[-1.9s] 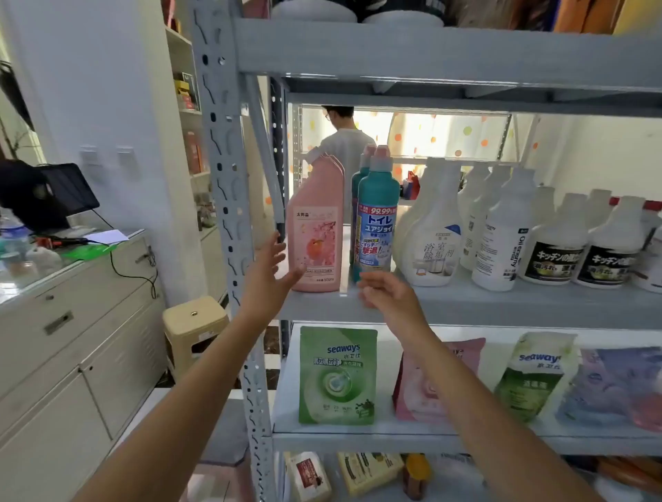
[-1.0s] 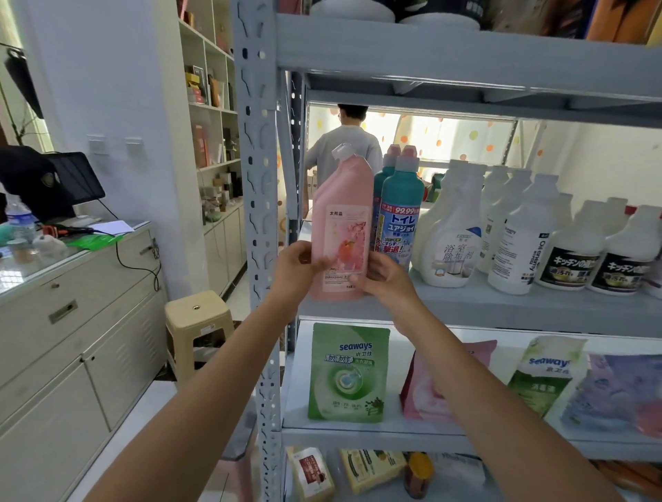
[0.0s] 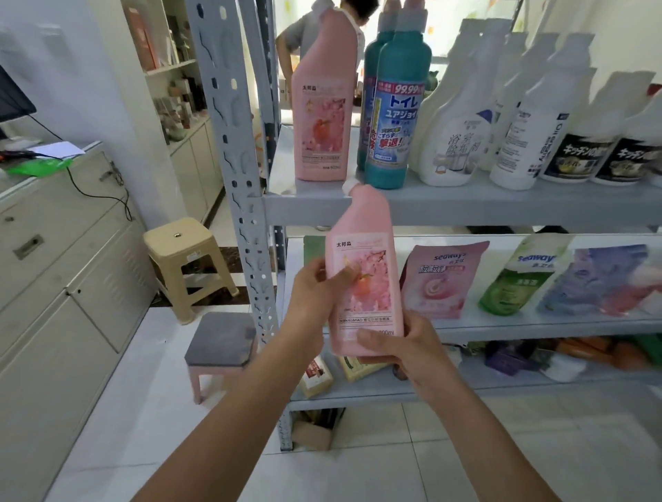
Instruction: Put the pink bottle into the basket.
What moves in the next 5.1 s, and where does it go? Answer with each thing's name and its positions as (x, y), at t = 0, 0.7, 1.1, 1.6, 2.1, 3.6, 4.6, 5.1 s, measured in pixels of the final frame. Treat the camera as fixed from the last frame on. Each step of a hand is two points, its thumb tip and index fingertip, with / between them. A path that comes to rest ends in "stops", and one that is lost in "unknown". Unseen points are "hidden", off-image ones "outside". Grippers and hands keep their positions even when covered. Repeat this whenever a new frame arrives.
pink bottle with peach label: (364, 275) (371, 297) (390, 298) (381, 321) (386, 303) (406, 334) (405, 338) (403, 341)
small white bottle cap: (352, 187) (364, 201) (412, 203) (385, 225) (389, 221) (401, 258) (400, 268) (394, 273)
left hand: (360, 266)/(350, 262) (380, 299)/(377, 289) (397, 310)/(391, 295) (374, 273)/(373, 270) (430, 325)/(369, 268) (410, 273)/(404, 231) (409, 272)/(401, 254) (392, 288)/(394, 260)
right hand: (353, 339)/(358, 317) (369, 354)/(372, 337) (374, 370)/(378, 334) (378, 394)/(373, 348) (365, 378)/(376, 342) (394, 379)/(398, 344) (396, 385)/(404, 344) (396, 387)/(405, 350)

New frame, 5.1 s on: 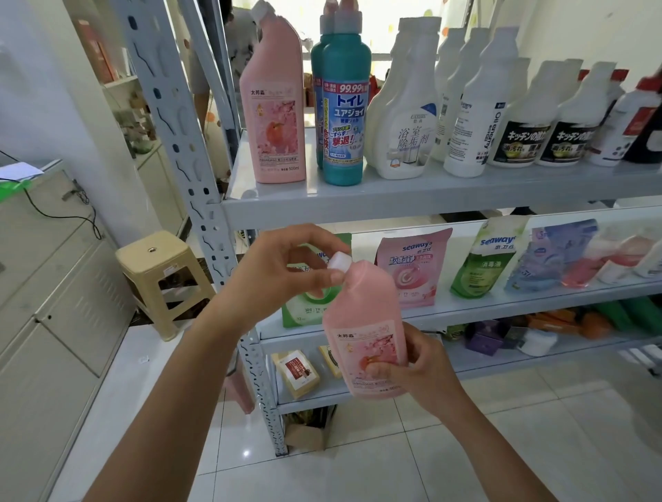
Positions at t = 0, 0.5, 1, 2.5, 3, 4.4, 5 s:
pink bottle with peach label: (365, 329) (373, 324) (380, 321) (396, 336) (392, 333) (421, 332) (482, 352)
small white bottle cap: (339, 264) (343, 262) (349, 265) (401, 269) (394, 265) (423, 259) (498, 277)
left hand: (344, 279)/(346, 252) (352, 249)/(343, 223) (356, 255)/(347, 264) (413, 279)/(412, 252) (412, 269)/(408, 252) (442, 271)/(425, 206) (515, 284)/(513, 258)
right hand: (365, 375)/(371, 338) (369, 366)/(381, 338) (375, 357)/(390, 332) (393, 381)/(387, 351) (390, 371)/(386, 343) (412, 376)/(419, 342) (472, 391)/(478, 363)

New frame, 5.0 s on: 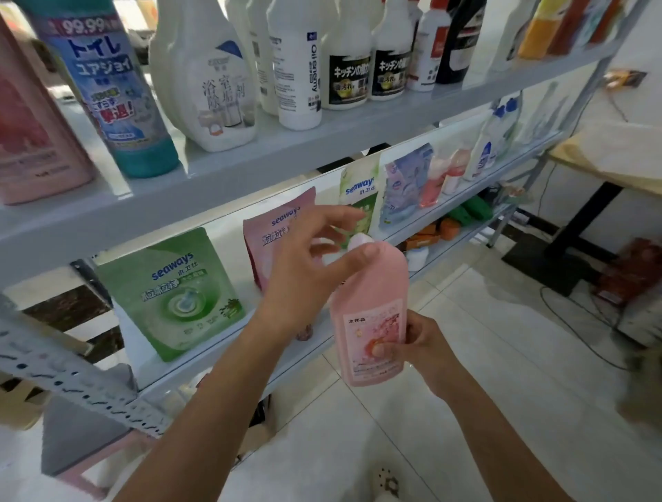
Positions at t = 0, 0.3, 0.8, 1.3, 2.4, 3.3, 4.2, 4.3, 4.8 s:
pink bottle with peach label: (370, 314) (435, 271) (595, 210) (656, 156) outside (646, 126) (655, 128) (655, 128) hidden
white plastic basket: (619, 148) (619, 148) (619, 148) (619, 148) outside outside outside outside hidden
small white bottle cap: (359, 243) (462, 195) outside outside outside outside outside outside hidden
left hand: (376, 246)/(367, 218) (450, 210)/(462, 189) (631, 149)/(613, 156) outside/(661, 126) (646, 128)/(627, 128) (587, 133)/(588, 123) (570, 167)/(558, 171) (561, 183)/(545, 186) (575, 228)/(550, 230)
right hand: (372, 357)/(370, 325) (427, 312)/(425, 286) (570, 245)/(578, 225) (628, 183)/(637, 175) outside (644, 137)/(651, 131) (607, 167)/(603, 159) (605, 169)/(587, 172) (633, 179)/(572, 196)

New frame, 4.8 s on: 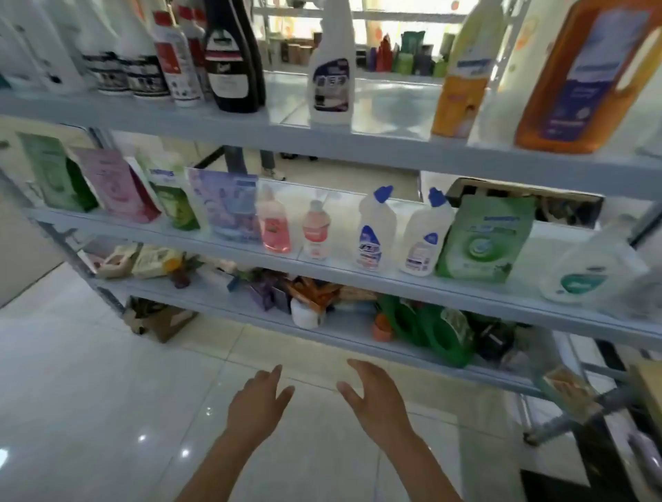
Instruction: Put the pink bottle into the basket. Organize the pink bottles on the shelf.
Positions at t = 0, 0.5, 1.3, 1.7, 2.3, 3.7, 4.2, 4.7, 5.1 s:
left hand: (291, 383)/(279, 360) outside outside outside outside outside outside outside outside
right hand: (347, 382)/(348, 353) (32, 312)/(90, 320) outside outside outside outside outside outside outside

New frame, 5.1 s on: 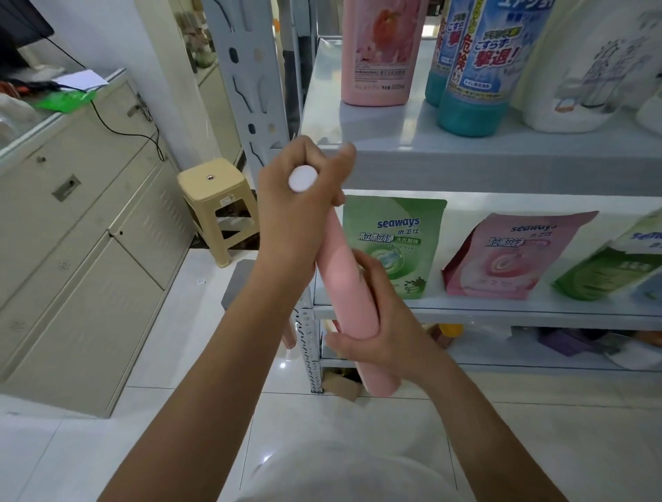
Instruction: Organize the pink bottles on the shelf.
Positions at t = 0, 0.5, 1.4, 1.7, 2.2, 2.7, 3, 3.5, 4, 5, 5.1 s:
pink bottle with peach label: (349, 288) (353, 283) (382, 275) (379, 274) (393, 266) (395, 268) (398, 266) (398, 261) (411, 268) (405, 263) (405, 263)
small white bottle cap: (303, 179) (327, 175) (360, 190) (349, 195) (367, 186) (365, 193) (365, 194) (322, 194) (387, 188) (379, 194) (388, 195)
left hand: (349, 153)/(332, 186) (368, 134)/(394, 182) (378, 208)/(378, 172) (366, 200)/(359, 194) (373, 204)/(379, 164) (376, 206)/(370, 190) (394, 216)/(388, 167) (340, 145)/(328, 204) (401, 215)/(386, 176) (408, 210)/(389, 195) (399, 214)/(401, 176)
right hand: (320, 341)/(338, 251) (328, 315)/(360, 276) (355, 308)/(390, 273) (353, 307)/(388, 274) (366, 300)/(401, 267) (369, 304)/(402, 271) (370, 304)/(409, 274) (371, 298)/(410, 272) (381, 309)/(409, 267) (372, 297)/(412, 260) (375, 296)/(413, 263)

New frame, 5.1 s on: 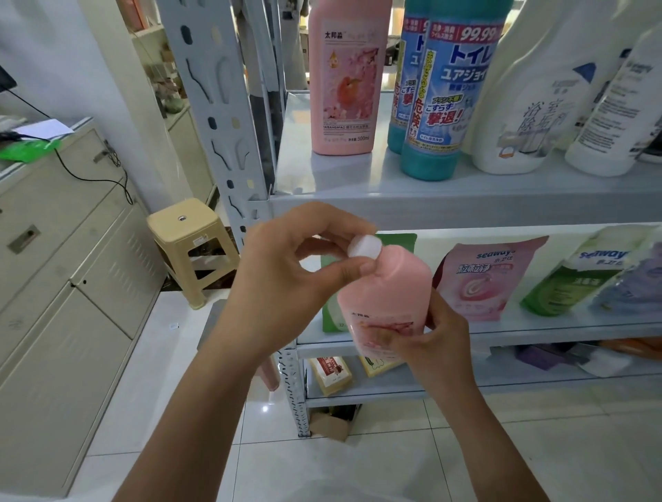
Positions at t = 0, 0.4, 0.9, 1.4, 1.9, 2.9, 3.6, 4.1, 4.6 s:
pink bottle with peach label: (385, 302) (383, 295) (381, 296) (383, 297) (382, 298) (417, 241) (423, 264) (406, 271) (328, 215)
small white bottle cap: (364, 247) (361, 223) (363, 223) (369, 223) (373, 217) (466, 100) (529, 147) (461, 108) (312, 72)
left hand: (375, 261)/(374, 227) (375, 233)/(366, 181) (374, 236)/(351, 149) (375, 234)/(346, 149) (392, 226)/(353, 133) (398, 294)/(383, 272) (386, 280)/(410, 288) (385, 273)/(421, 291) (355, 282)/(333, 242)
right hand: (358, 335)/(392, 300) (358, 330)/(388, 291) (355, 330)/(386, 294) (356, 333)/(388, 296) (356, 334)/(385, 294) (396, 273)/(408, 241) (424, 237)/(453, 206) (472, 204)/(394, 193) (372, 126)/(352, 132)

